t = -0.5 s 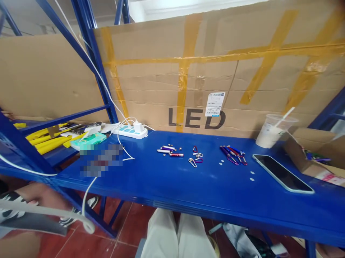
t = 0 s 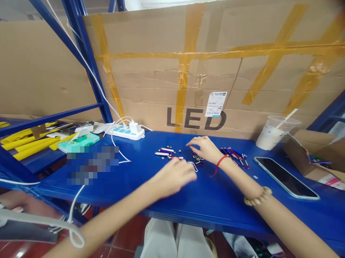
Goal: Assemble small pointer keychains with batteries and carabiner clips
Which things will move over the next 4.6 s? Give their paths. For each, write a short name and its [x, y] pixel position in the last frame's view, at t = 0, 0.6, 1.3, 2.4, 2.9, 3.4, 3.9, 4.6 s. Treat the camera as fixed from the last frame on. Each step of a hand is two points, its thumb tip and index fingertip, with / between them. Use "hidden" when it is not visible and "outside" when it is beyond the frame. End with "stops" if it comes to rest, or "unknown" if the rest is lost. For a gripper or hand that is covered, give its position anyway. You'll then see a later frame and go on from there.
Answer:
red pointer: [177, 158] [178, 156] [179, 154] [183, 151] [183, 158] [184, 159] [184, 153] [176, 143]
left hand: [187, 167]/[190, 164] [184, 160]/[183, 155] [182, 153]/[180, 153] [187, 152]/[189, 150] [187, 158]/[189, 159] [187, 159]/[188, 161] [188, 153]/[192, 153] [184, 144]/[182, 142]
right hand: [192, 146]/[188, 147] [200, 152]/[197, 153] [196, 160]/[195, 160] [190, 148]/[190, 150] [189, 155]/[190, 157] [189, 157]/[190, 159] [190, 152]/[190, 155] [190, 160]/[192, 162]

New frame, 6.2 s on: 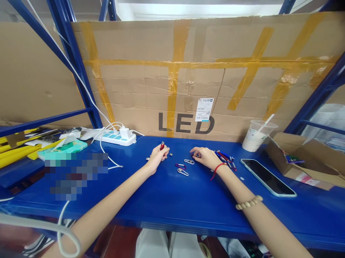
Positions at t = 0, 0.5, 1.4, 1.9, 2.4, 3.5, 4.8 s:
red pointer: [162, 147] [169, 152] [169, 151] [168, 150] [168, 150] [175, 154] [173, 160]
red carabiner clip: [194, 155] [185, 151] [181, 156] [181, 153] [180, 157] [180, 150] [180, 159]
left hand: [171, 147]/[165, 151] [177, 147]/[173, 152] [179, 152]/[171, 154] [178, 148]/[172, 152] [179, 151]/[170, 153] [183, 156]/[181, 156] [181, 160]/[180, 162]
right hand: [195, 156]/[190, 154] [188, 149]/[184, 147] [178, 160]/[176, 158] [179, 157]/[182, 153] [178, 160]/[175, 159] [182, 152]/[176, 149] [177, 156]/[175, 148]

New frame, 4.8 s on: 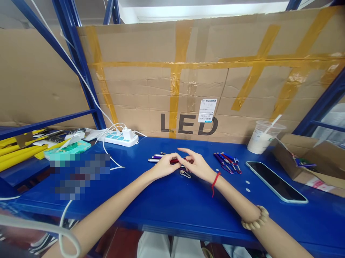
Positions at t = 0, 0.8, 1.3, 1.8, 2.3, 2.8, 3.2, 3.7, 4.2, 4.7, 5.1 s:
red pointer: [175, 161] [216, 156] [219, 159] stops
red carabiner clip: [182, 161] [212, 156] [215, 155] stops
silver pointer: [154, 161] [154, 161] [154, 161] [163, 157] [171, 157] [171, 159] [171, 158] [172, 154] [170, 156] [172, 160] [172, 160]
silver carabiner clip: [185, 174] [185, 174] [185, 174] [185, 174] [185, 174] [185, 174] [182, 168] stops
left hand: [183, 162]/[183, 164] [166, 152]/[164, 152] [158, 153]/[151, 154] [164, 157]/[161, 159] [171, 158]/[172, 157] [172, 160]/[174, 159] [176, 160]/[171, 162] [178, 155]/[176, 158] [176, 157]/[174, 157] [177, 162]/[177, 161] [177, 161]/[177, 160]
right hand: [179, 158]/[177, 150] [216, 159]/[217, 157] [185, 163]/[184, 164] [183, 164]/[183, 164] [183, 165]/[181, 165] [181, 172]/[181, 172] [181, 166]/[180, 166] [181, 165]/[179, 166] [181, 165]/[182, 166] [181, 159]/[180, 159] [179, 164]/[178, 162]

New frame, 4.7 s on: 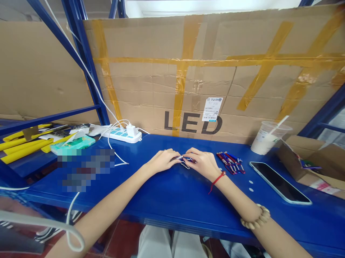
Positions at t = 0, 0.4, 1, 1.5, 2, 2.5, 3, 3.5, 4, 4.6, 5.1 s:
silver pointer: [177, 158] [177, 157] [164, 146] [158, 150] [166, 151] [171, 152] [174, 154] [177, 153] [177, 153] [169, 147] [168, 151]
left hand: [181, 160]/[181, 159] [180, 159]/[180, 158] [165, 148]/[165, 149] [160, 164]/[158, 156] [171, 162]/[168, 157] [182, 161]/[177, 155] [181, 156]/[175, 160] [181, 152]/[181, 161] [181, 152]/[180, 161] [174, 150]/[170, 153] [173, 162]/[170, 155]
right hand: [185, 157]/[184, 157] [183, 161]/[181, 160] [189, 156]/[186, 158] [189, 155]/[185, 157] [182, 162]/[179, 159] [179, 163]/[178, 161] [184, 156]/[183, 156] [185, 155]/[181, 153] [183, 157]/[180, 157] stops

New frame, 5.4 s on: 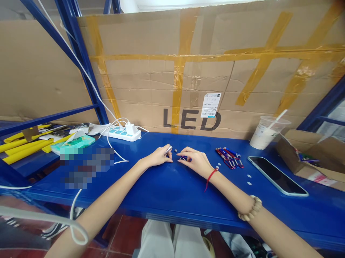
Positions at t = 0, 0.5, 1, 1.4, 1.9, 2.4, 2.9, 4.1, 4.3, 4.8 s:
silver pointer: [168, 150] [169, 148] [171, 148] [173, 152] [175, 158] [165, 146] [179, 153] [168, 144] [168, 144] [171, 146]
left hand: [175, 160]/[170, 154] [180, 158]/[172, 150] [180, 150]/[174, 153] [183, 160]/[173, 157] [183, 164]/[182, 160] [174, 146]/[167, 147] [180, 158]/[182, 154] [183, 148]/[172, 145] [183, 148]/[172, 145] [185, 150]/[174, 147]
right hand: [179, 160]/[177, 157] [178, 160]/[178, 158] [182, 154]/[182, 154] [180, 151]/[178, 153] [179, 155]/[178, 155] [191, 145]/[189, 144] [190, 152]/[184, 149] [183, 148]/[181, 146] [182, 149]/[180, 146] [183, 151]/[181, 146]

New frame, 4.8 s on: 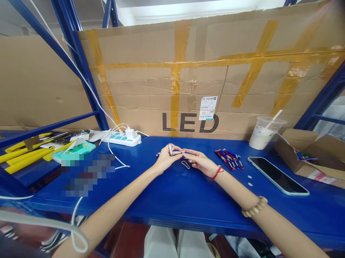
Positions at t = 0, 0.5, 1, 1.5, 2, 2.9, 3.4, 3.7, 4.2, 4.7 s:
silver pointer: [171, 150] [174, 154] [178, 160] [179, 160] [181, 162] [182, 162] [182, 164] [183, 160] [181, 155] [179, 160]
left hand: [185, 153]/[174, 151] [185, 158]/[178, 156] [183, 164]/[178, 164] [186, 163]/[179, 164] [185, 166]/[180, 166] [187, 171]/[184, 167] [188, 171]/[188, 166] [187, 158]/[188, 165] [184, 151]/[184, 158] [183, 154]/[182, 163]
right hand: [183, 155]/[181, 149] [185, 151]/[185, 146] [182, 156]/[182, 151] [182, 154]/[181, 150] [182, 158]/[182, 158] [182, 159]/[185, 165] [182, 161]/[187, 166] [182, 158]/[188, 162] [185, 155]/[182, 153] [182, 156]/[183, 157]

